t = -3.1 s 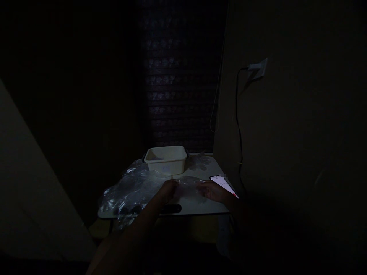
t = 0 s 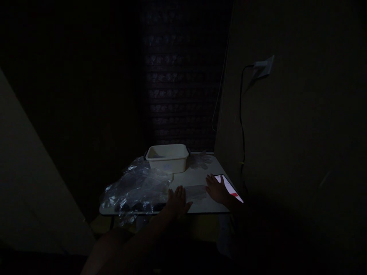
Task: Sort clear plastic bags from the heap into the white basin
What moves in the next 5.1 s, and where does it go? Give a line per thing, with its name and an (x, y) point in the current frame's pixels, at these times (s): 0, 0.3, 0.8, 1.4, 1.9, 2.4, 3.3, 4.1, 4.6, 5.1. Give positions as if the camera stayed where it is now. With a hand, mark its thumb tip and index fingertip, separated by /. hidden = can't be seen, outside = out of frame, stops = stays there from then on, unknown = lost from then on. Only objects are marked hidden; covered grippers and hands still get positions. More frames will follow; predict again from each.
clear plastic bag: (195, 193) (195, 193) (193, 193) (195, 196) (198, 196) (196, 189) (194, 184) (195, 187) (194, 194) (193, 196)
left hand: (191, 202)/(185, 190) (192, 203)/(186, 191) (180, 192)/(182, 189) (188, 200)/(186, 194) (190, 208)/(191, 207) (193, 196)/(193, 195) (189, 184)/(188, 185) (185, 185)/(188, 184) (185, 194)/(187, 188) (197, 221)/(192, 191)
right hand: (206, 187)/(204, 181) (206, 192)/(199, 186) (206, 193)/(200, 188) (208, 188)/(208, 188) (206, 189)/(206, 191) (201, 182)/(197, 192) (195, 185)/(195, 184) (202, 185)/(196, 178) (204, 185)/(200, 183) (195, 213)/(190, 190)

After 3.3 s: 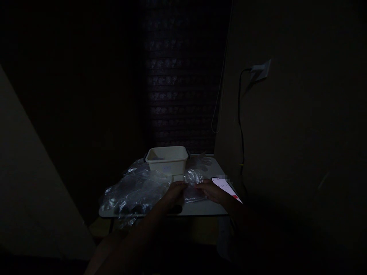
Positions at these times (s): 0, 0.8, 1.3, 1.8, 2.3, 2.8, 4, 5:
clear plastic bag: (194, 186) (194, 189) (193, 196) (193, 199) (194, 200) (193, 200) (194, 201) (195, 198)
left hand: (188, 186)/(188, 187) (184, 187)/(187, 186) (185, 197)/(187, 190) (197, 223)/(192, 193) (195, 226)/(192, 195) (194, 220)/(192, 195) (194, 220)/(192, 195) (193, 210)/(192, 208)
right hand: (195, 187)/(195, 186) (202, 187)/(195, 180) (204, 187)/(199, 185) (195, 215)/(189, 192) (194, 221)/(190, 192) stops

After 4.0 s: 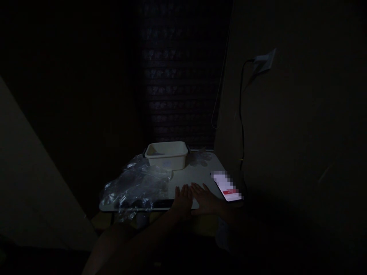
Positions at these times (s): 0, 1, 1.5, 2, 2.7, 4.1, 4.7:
clear plastic bag: (193, 196) (194, 192) (193, 191) (191, 191) (187, 185) (158, 152) (157, 154)
left hand: (193, 213)/(192, 190) (192, 205)/(192, 202) (187, 198)/(185, 199) (185, 189)/(187, 191) (174, 177)/(176, 177) (149, 168)/(153, 159) (153, 171)/(155, 170)

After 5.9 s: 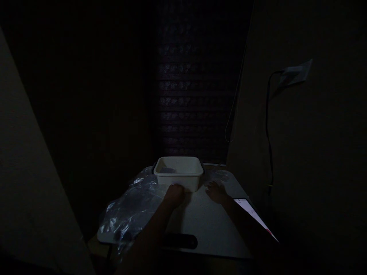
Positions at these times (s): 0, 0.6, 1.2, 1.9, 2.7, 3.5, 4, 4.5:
clear plastic bag: (216, 178) (216, 178) (215, 178) (211, 189) (193, 201) (206, 209) (211, 214) (214, 223)
left hand: (183, 193)/(181, 195) (187, 195)/(185, 199) (184, 192)/(183, 195) (195, 193)/(196, 176) (187, 183)/(186, 187) (187, 198)/(188, 199) (210, 246)/(213, 236) (213, 242)/(212, 237)
right hand: (206, 191)/(206, 188) (215, 194)/(210, 190) (216, 182)/(215, 185) (214, 178)/(211, 180) (213, 225)/(207, 189) (222, 205)/(221, 210) (217, 212)/(215, 200) (222, 198)/(223, 200)

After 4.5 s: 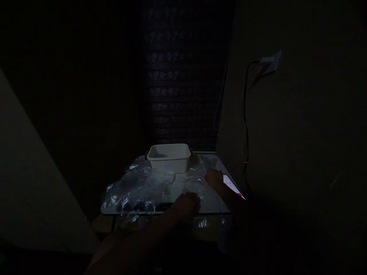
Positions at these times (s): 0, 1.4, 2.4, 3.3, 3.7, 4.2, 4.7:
left hand: (197, 206)/(197, 203) (198, 214)/(197, 198) (192, 207)/(186, 192) (209, 223)/(207, 211) (220, 237)/(216, 215) (210, 215)/(207, 212) (201, 200)/(200, 192)
right hand: (206, 175)/(207, 177) (206, 180)/(202, 179) (200, 187)/(195, 187) (219, 189)/(216, 189) (215, 185)/(211, 178) (206, 190)/(201, 184) (211, 208)/(212, 204)

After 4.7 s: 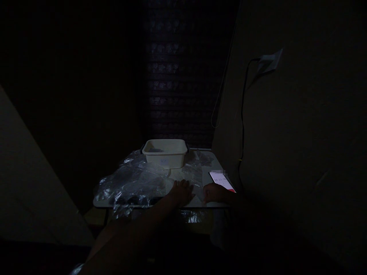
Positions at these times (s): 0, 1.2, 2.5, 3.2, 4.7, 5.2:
left hand: (195, 195)/(194, 187) (185, 200)/(185, 185) (178, 218)/(185, 190) (183, 200)/(189, 196) (175, 199)/(178, 182) (173, 195)/(177, 189)
right hand: (204, 203)/(206, 199) (196, 195)/(189, 190) (194, 184)/(191, 175) (209, 210)/(200, 190) (201, 193)/(197, 192) (201, 194)/(196, 192)

